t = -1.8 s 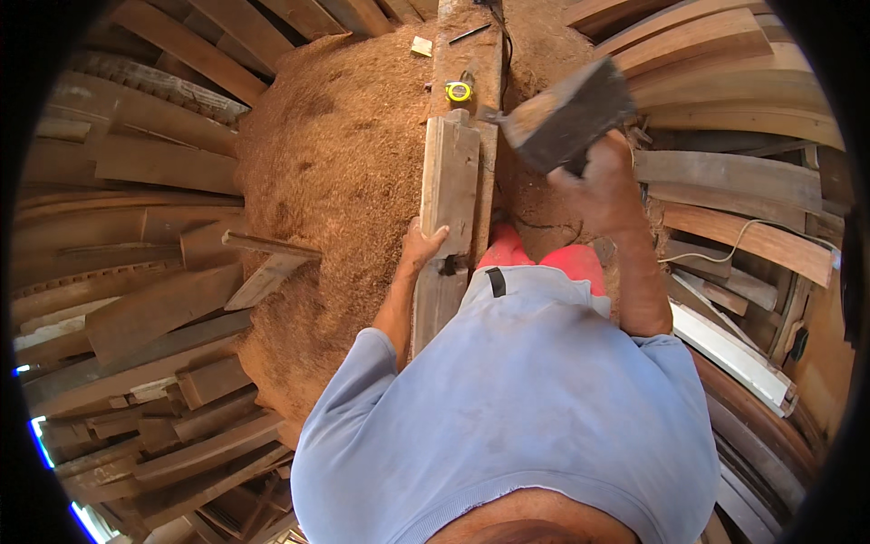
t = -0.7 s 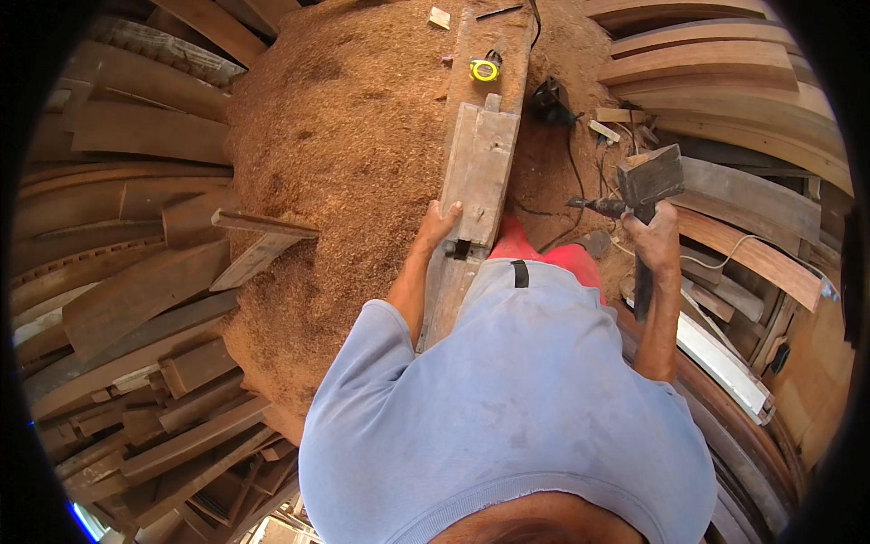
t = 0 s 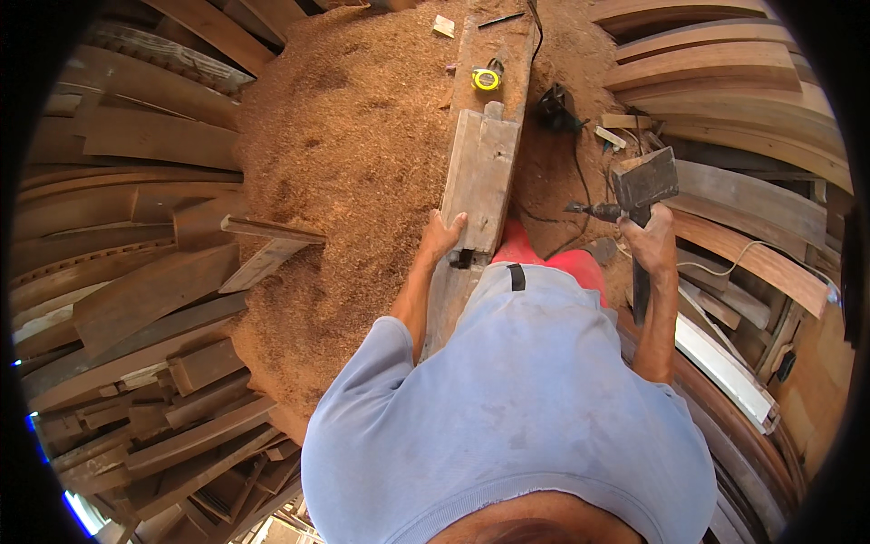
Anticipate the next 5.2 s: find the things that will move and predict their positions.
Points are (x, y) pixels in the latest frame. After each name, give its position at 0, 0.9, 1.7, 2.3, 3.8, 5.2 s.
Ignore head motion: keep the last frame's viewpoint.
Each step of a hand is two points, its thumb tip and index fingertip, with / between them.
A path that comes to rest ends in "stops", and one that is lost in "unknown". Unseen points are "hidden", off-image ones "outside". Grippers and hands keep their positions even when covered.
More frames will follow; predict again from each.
heavy block-headed mallet: (643, 196) (646, 175) (696, 139) (713, 147) (540, 100) (512, 59)
wood chisel: (601, 211) (598, 185) (480, 98) (487, 100) hidden (495, 127)
long notched wooden plank: (465, 253) (474, 248) (487, 242) (487, 242) (487, 242) (480, 222)
left hand: (464, 215)/(441, 213) (490, 237)/(453, 209) (507, 96)/(498, 92) (514, 101)/(511, 94) (523, 105)/(511, 83) (502, 214)/(469, 196)
right hand: (626, 220)/(629, 212) (628, 198)/(631, 187) (655, 155)/(647, 139) (670, 157)/(668, 159) (546, 115)/(553, 90) (481, 100)/(453, 77)

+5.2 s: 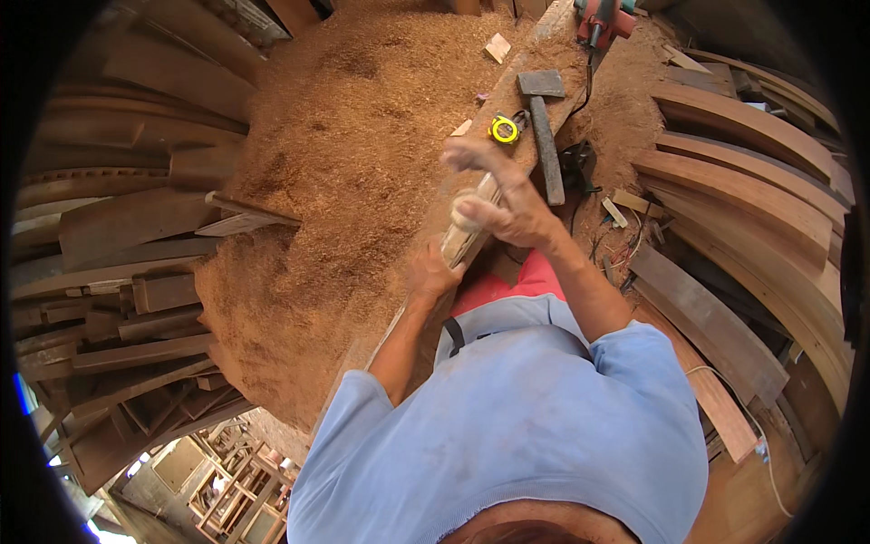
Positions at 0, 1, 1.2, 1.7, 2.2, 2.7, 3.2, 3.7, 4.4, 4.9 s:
wood chisel: (469, 218) (455, 190) (504, 232) (499, 252) (529, 242) (537, 159) (558, 210) (575, 250) (578, 221) (580, 209)
long notched wooden plank: (442, 265) (429, 291) (438, 276) (436, 271) (435, 274) (436, 276) (435, 276) (439, 275) (452, 276) (429, 278)
thin wood splinter: hidden hidden hidden hidden hidden (497, 208) (497, 233) (524, 297) hidden hidden
left hand: (465, 264)/(443, 235) (456, 289)/(437, 268) (452, 290)/(433, 265) (445, 289)/(424, 265) (448, 284)/(428, 262) (448, 285)/(428, 264) (449, 287)/(427, 264) (457, 267)/(436, 235) (495, 206)/(505, 174) (459, 263)/(431, 237)
right hand: (466, 189)/(455, 146) (428, 191)/(444, 177) (522, 240)/(524, 222) (508, 282)/(508, 252) (544, 272)/(552, 264) (508, 179)/(513, 187) (518, 227)/(521, 234) (546, 272)/(555, 281) (567, 256)/(578, 257) (582, 236)/(583, 234)

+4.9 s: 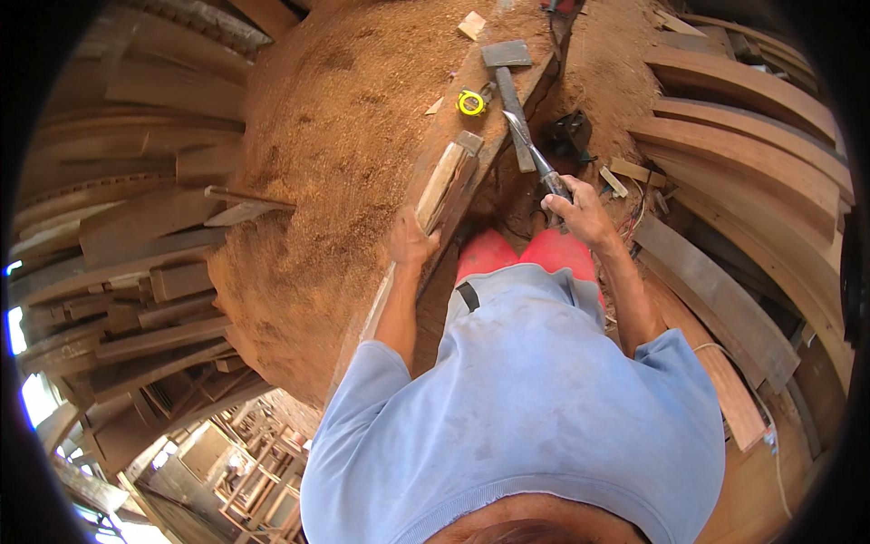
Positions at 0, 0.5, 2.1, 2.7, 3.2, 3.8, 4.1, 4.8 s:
heavy block-headed mallet: (508, 88) (508, 88) (526, 87) outside (436, 39) (427, 28) (442, 53) (437, 43)
wood chisel: (544, 170) (530, 156) (405, 108) (424, 109) (441, 108) (445, 114) (447, 118) (452, 113)
long notched wooden plank: (411, 248) (398, 250) (408, 170) stops
left hand: (440, 232)/(412, 209) (418, 203)/(391, 180) (405, 84)/(407, 96) (427, 82)/(425, 96) (447, 82)/(439, 94) (450, 88)/(443, 96) (454, 93)/(447, 102) (459, 90)/(452, 97)
right hand: (547, 197)/(550, 196) (530, 187)/(533, 186) (532, 116)/(547, 99) (468, 21)/(473, 7) (449, 46)/(445, 34) (441, 43)/(440, 38) (459, 63)/(465, 56) (455, 47)/(451, 42)

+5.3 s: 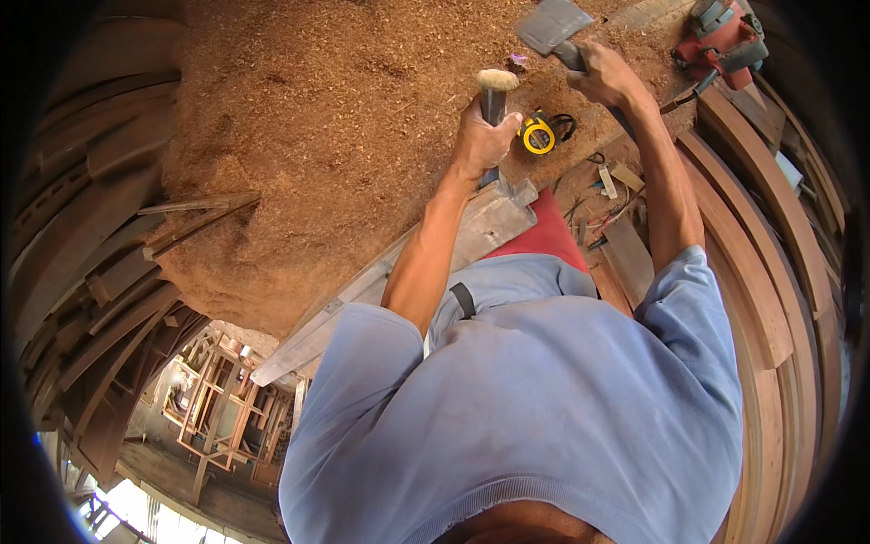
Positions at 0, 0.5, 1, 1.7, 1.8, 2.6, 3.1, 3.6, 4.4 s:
heavy block-headed mallet: (571, 54) (615, 85) (619, 103) stops
wood chisel: (492, 122) (453, 127) (428, 165) (480, 112) (487, 113) (478, 146) (500, 197) (549, 146) (560, 173)
long notched wooden plank: (455, 245) (455, 245) (455, 245) (371, 290) (368, 293) (352, 302) (370, 327) stops
left hand: (518, 115)/(505, 113) (482, 117)/(466, 121) (473, 155)/(458, 143) (440, 240)/(421, 217) (440, 241)/(420, 220) (449, 221)/(427, 206) (467, 192)/(453, 164) (493, 179)/(501, 156) (446, 184)/(442, 174)
right hand: (572, 76)/(580, 66) (610, 106)/(624, 86) (438, 195)/(429, 130) (447, 61)/(464, 47) (455, 62)/(473, 49) (447, 108)/(459, 113) (448, 180)/(456, 144) (526, 153)/(530, 113) (552, 206)/(546, 184)

